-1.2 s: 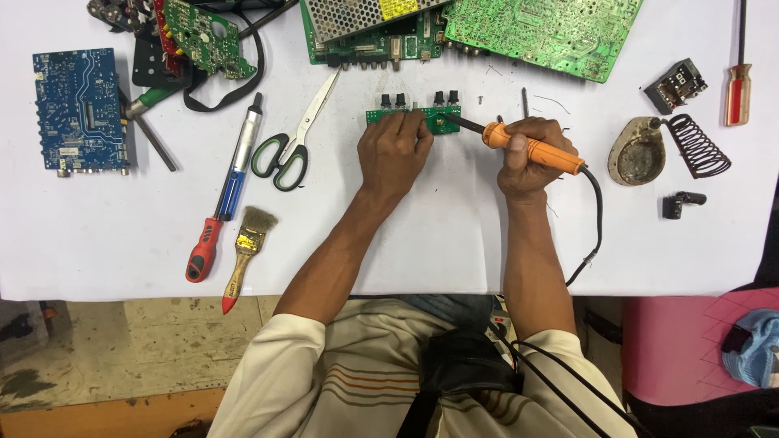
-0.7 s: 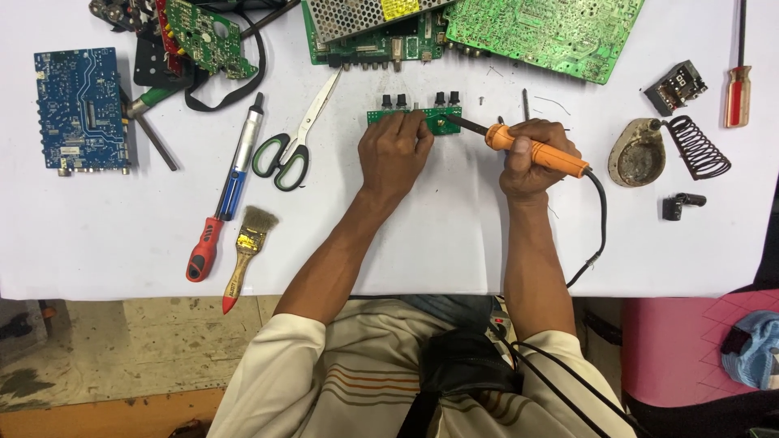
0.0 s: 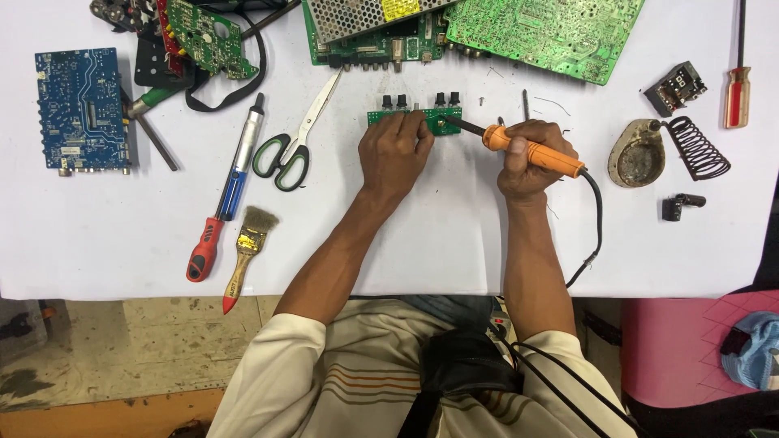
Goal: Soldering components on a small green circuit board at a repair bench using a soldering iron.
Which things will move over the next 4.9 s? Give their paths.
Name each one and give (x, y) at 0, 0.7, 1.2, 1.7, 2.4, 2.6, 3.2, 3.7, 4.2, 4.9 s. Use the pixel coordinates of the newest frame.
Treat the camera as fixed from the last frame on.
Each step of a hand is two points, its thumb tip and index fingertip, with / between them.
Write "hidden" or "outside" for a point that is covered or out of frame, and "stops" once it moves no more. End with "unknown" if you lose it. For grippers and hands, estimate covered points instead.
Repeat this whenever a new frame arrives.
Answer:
right hand: (520, 136)/(510, 136) (522, 137)/(513, 136) (519, 137)/(510, 136) (520, 138)/(511, 136) (518, 136)/(510, 136) (518, 137)/(510, 137) (519, 137)/(510, 135) (520, 137)/(510, 135) (518, 136)/(509, 136) (540, 139)/(533, 124)

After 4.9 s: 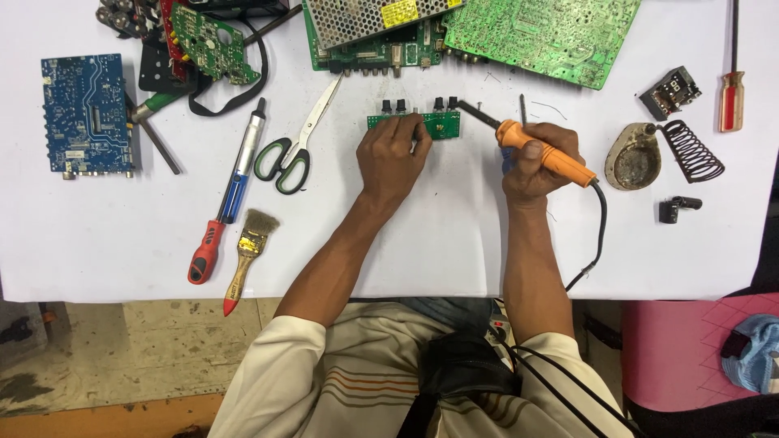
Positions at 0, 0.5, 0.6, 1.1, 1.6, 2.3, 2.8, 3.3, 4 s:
orange soldering iron: (526, 144) (479, 133) (484, 142) (502, 176) (711, 266) (763, 272) (778, 242) (715, 210) (694, 207)
blue solder wire spool: hidden (412, 170) (410, 174) hidden hidden (396, 202) (368, 209) (352, 197) (277, 128)
left hand: (415, 125)/(419, 121) (436, 153)/(441, 150) (437, 159)/(443, 155) (447, 197)/(445, 198) (429, 195)/(418, 205) (413, 200)/(413, 178) (390, 211)/(387, 182) (350, 206)/(358, 170) (284, 139)/(279, 100)
right hand: (537, 142)/(530, 128) (450, 151)/(451, 130) (453, 159)/(460, 141) (469, 186)/(481, 173) (737, 306)/(725, 253) outside/(773, 259) outside (731, 205)/(730, 194) (610, 215)/(630, 198)

